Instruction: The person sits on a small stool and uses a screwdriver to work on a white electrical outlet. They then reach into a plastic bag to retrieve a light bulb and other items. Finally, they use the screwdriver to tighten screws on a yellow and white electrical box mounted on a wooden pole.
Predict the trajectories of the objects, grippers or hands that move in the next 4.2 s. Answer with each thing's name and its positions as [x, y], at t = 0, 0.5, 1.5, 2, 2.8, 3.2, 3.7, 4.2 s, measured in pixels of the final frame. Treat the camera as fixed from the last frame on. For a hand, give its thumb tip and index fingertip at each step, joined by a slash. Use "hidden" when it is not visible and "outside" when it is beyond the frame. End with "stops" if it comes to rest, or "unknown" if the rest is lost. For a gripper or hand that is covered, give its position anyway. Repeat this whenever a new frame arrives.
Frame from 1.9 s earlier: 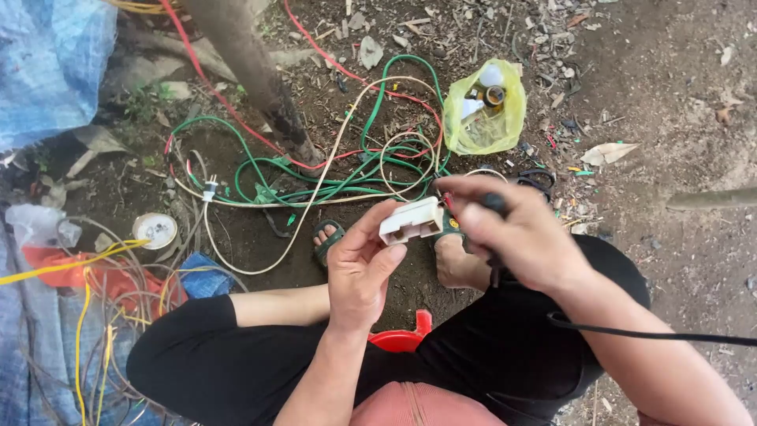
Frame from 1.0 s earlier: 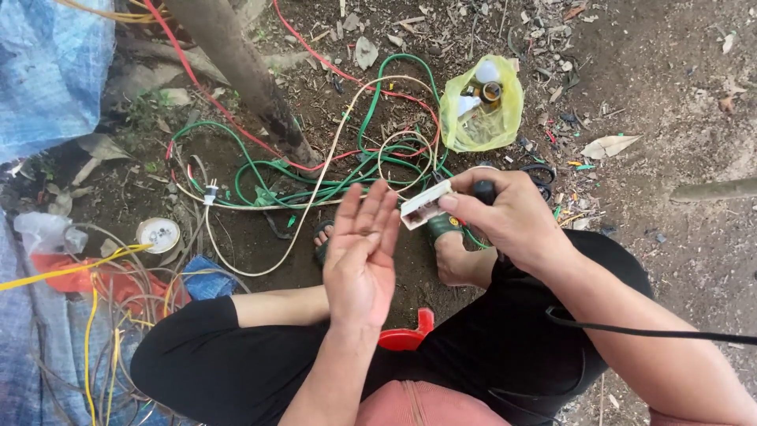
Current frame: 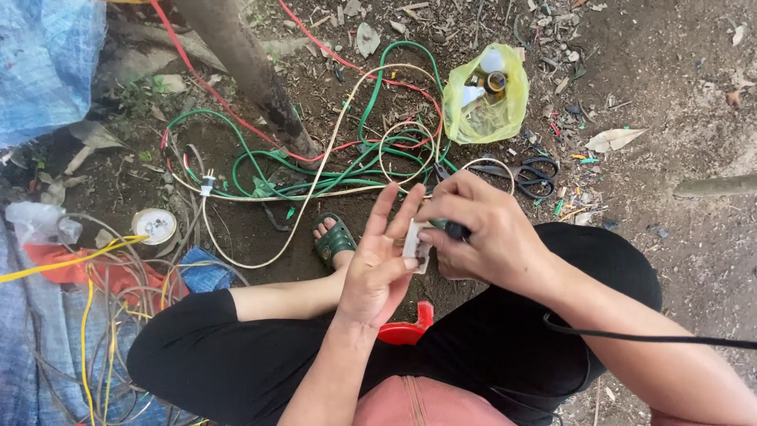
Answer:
white electrical outlet: [418, 245] [431, 269] [413, 242] [404, 235] [400, 230] [402, 237] [407, 248] [412, 225]
black-handled screwdriver: [455, 231] [436, 248] [463, 248] [436, 260] [419, 262] [455, 231] [452, 241] [541, 208]
left hand: [416, 265]/[393, 188] [430, 278]/[423, 210] [406, 253]/[393, 191] [399, 244]/[368, 186] [393, 237]/[375, 192] [392, 239]/[373, 189] [394, 241]/[383, 186] [404, 258]/[402, 210]
right hand: [423, 234]/[412, 215] [415, 243]/[421, 244] [429, 247]/[418, 248] [419, 253]/[419, 245] [405, 241]/[418, 250] [418, 226]/[413, 207] [419, 249]/[403, 224] [539, 214]/[509, 199]

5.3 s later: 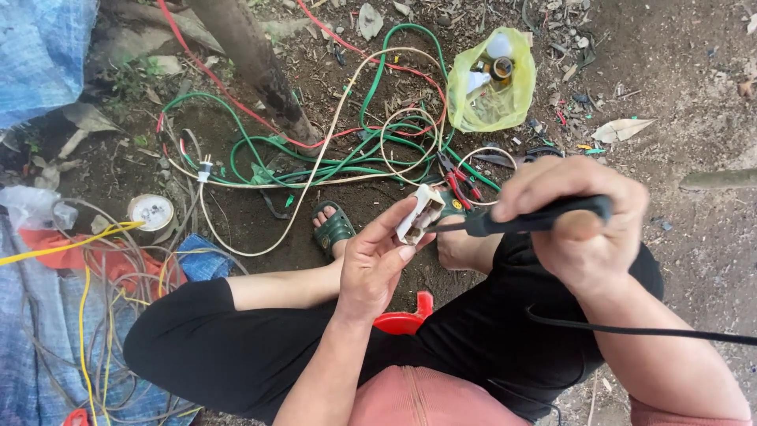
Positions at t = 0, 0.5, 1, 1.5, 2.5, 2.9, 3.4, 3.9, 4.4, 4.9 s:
white electrical outlet: [420, 214] [417, 206] [412, 210] [421, 217] [408, 211] [412, 214] [413, 212] [410, 214] [414, 213] [419, 233]
black-handled screwdriver: [532, 218] [452, 263] [486, 248] [478, 250] [464, 254] [439, 254] [445, 238] [447, 230] [497, 207] [479, 230]
left hand: [413, 248]/[411, 202] [414, 243]/[406, 194] [406, 241]/[410, 221] [407, 240]/[417, 225] [393, 230]/[397, 198] [396, 227]/[381, 184] [395, 225]/[382, 184] [396, 225]/[388, 187] [393, 223]/[396, 190] [394, 231]/[406, 212]
right hand: [573, 230]/[520, 209] [418, 244]/[413, 235] [439, 235]/[437, 236] [425, 256]/[424, 251] [429, 229]/[431, 229] [421, 227]/[426, 230] [419, 225]/[424, 225] [423, 225]/[433, 219] [449, 214]/[461, 181] [440, 238]/[418, 211]

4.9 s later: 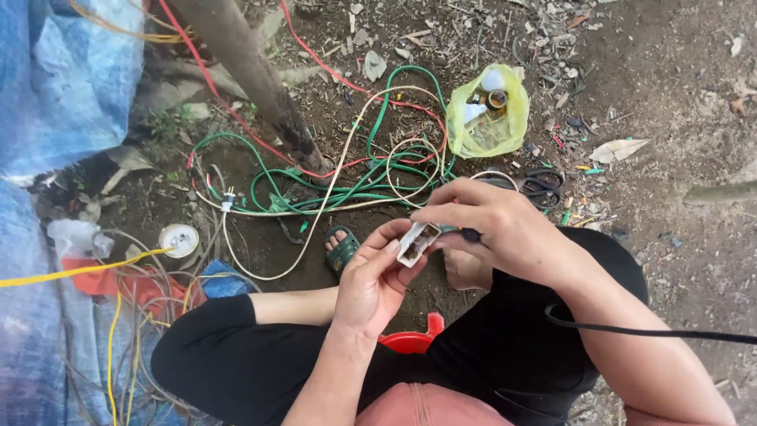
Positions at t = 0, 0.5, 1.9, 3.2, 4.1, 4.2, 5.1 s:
white electrical outlet: [418, 241] [370, 226] [407, 110] [409, 119] [404, 114] [405, 113] [410, 113]
black-handled screwdriver: [468, 234] [498, 187] hidden [507, 121] [534, 114] [529, 114] [538, 149]
yellow plastic bag: [486, 112] [486, 112] [486, 112] [490, 129] [488, 140] [488, 137] [500, 133]
white light bulb: [492, 79] [492, 79] [492, 79] [501, 87] [525, 87] [508, 82] [515, 62]
black tape roll: [497, 99] [497, 99] [497, 99] [493, 126] [485, 140] [485, 140] [493, 130]
left hand: [397, 243]/[407, 225] [371, 248]/[372, 207] [409, 119]/[406, 102] [409, 128]/[409, 113] [404, 121]/[404, 110] [406, 119]/[405, 108] [412, 118]/[412, 110]
right hand: [434, 243]/[414, 219] [448, 192]/[441, 160] [496, 115]/[479, 88] [519, 126]/[494, 112] [528, 114]/[544, 110] [516, 109]/[535, 101] [485, 138]/[497, 143]

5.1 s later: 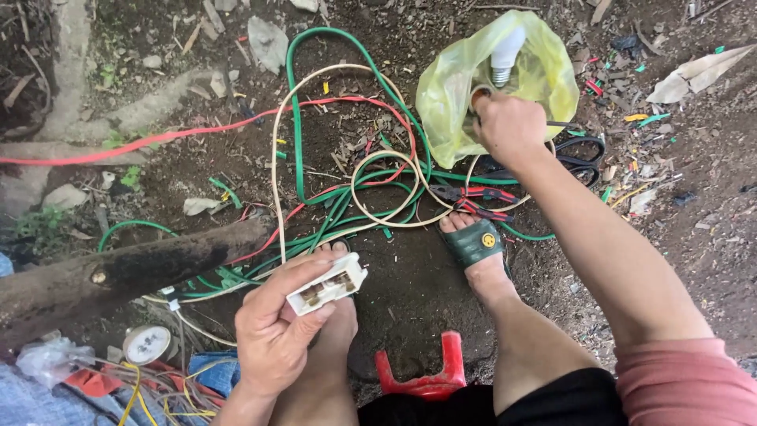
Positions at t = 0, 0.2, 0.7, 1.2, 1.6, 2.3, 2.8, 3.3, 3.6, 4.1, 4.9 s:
black-handled screwdriver: [554, 124] hidden hidden hidden hidden [516, 140] [504, 151] [511, 146] [516, 143] [523, 139] hidden
yellow plastic bag: [494, 85] [492, 84] [475, 94] [479, 81] [466, 91] [471, 90] stops
white light bulb: [505, 51] [505, 51] [505, 51] [487, 43] [483, 53] stops
white light bulb: hidden hidden [447, 95] [439, 60] stops
black tape roll: [481, 99] [485, 96] [500, 86] stops
right hand: [471, 118]/[490, 120] [491, 103]/[515, 97] [454, 131]/[424, 127] [466, 73]/[491, 40] [432, 151]/[417, 125] [462, 146]/[449, 119] [449, 156]/[455, 151] [470, 156]/[475, 154] [480, 138]/[464, 133] [463, 136]/[463, 134] [455, 161]/[436, 162]

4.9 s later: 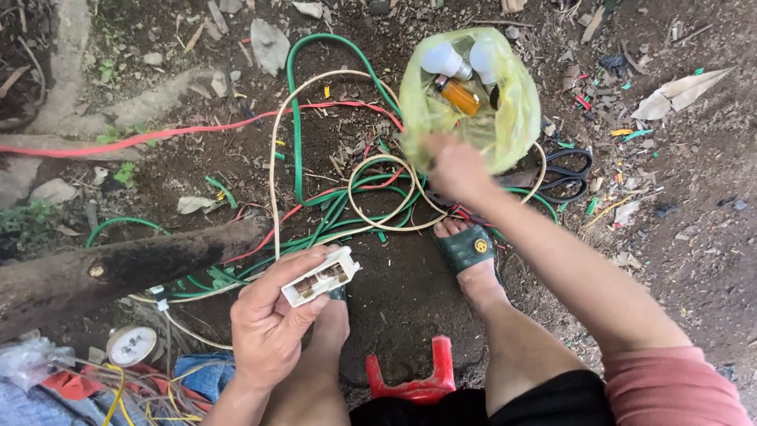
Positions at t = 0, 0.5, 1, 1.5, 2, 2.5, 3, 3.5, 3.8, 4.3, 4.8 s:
white electrical outlet: [321, 278] [320, 279] [318, 279] [315, 278] [323, 279] [314, 278] [313, 279] [318, 277] [323, 279] [301, 283] [305, 278]
black-handled screwdriver: hidden hidden hidden [497, 124] [465, 121] [520, 101] [562, 119] [553, 87] [547, 65] [536, 26] [453, 125]
yellow plastic bag: [471, 99] [469, 102] [467, 111] [467, 113] [467, 113] [465, 111] [474, 119] [473, 121] [471, 131] [470, 96] [461, 69]
white light bulb: [484, 59] [484, 59] [484, 59] [484, 59] [484, 59] [484, 59] [484, 59] [484, 59] [486, 77] [489, 97] [486, 87]
white light bulb: [444, 60] [444, 60] [444, 60] [444, 60] [444, 60] [444, 60] [444, 60] [444, 60] [444, 60] [414, 130] [414, 109]
orange lighter: [458, 96] [456, 93] [442, 144] stops
left hand: [324, 298]/[318, 260] [323, 300]/[319, 260] [321, 299]/[316, 261] [319, 300]/[315, 260] [327, 299]/[323, 261] [319, 299]/[314, 262] [317, 298]/[311, 261] [322, 297]/[316, 259] [326, 300]/[322, 262] [303, 304]/[299, 262] [308, 298]/[304, 260]
right hand: [451, 168]/[432, 168] [481, 112]/[471, 89] [458, 152]/[460, 154] [483, 124]/[484, 106] [449, 130]/[469, 76] [505, 99]/[526, 81] [550, 118]/[564, 77] [500, 162]/[498, 154] [449, 70]/[427, 39] [532, 15]/[538, 8] [453, 133]/[422, 67]

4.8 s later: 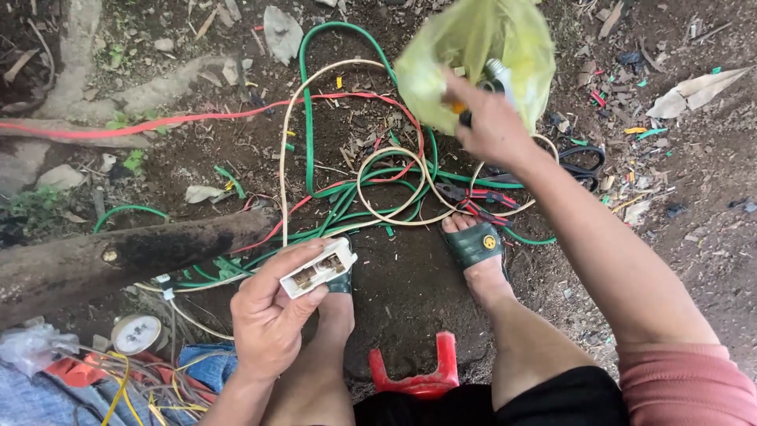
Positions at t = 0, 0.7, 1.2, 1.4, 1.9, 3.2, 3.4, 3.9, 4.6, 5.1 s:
white electrical outlet: [318, 269] [287, 267] [218, 272] [226, 281] [206, 311] [260, 275] [256, 276] [260, 275] [257, 279] [321, 269]
black-handled screwdriver: [466, 118] [466, 112] [475, 91] stops
yellow plastic bag: [477, 62] [473, 59] [474, 76] [465, 86] [469, 92] [469, 92] [469, 92] [469, 92] [472, 91] [477, 88]
white light bulb: [432, 104] [427, 87] stops
left hand: [321, 289]/[318, 250] [295, 288]/[281, 247] [232, 292]/[205, 257] [239, 302]/[212, 267] [220, 333]/[191, 296] [272, 294]/[247, 259] [270, 295]/[244, 261] [272, 295]/[247, 260] [267, 297]/[246, 263] [328, 285]/[321, 254]
right hand: [466, 127]/[437, 59] [440, 94]/[456, 87] [448, 151]/[429, 152] [428, 159]/[407, 155] [493, 158]/[485, 147] [588, 147]/[611, 124] [547, 156]/[544, 151] [482, 124]/[459, 106] [493, 130]/[468, 125] [421, 199]/[406, 174]

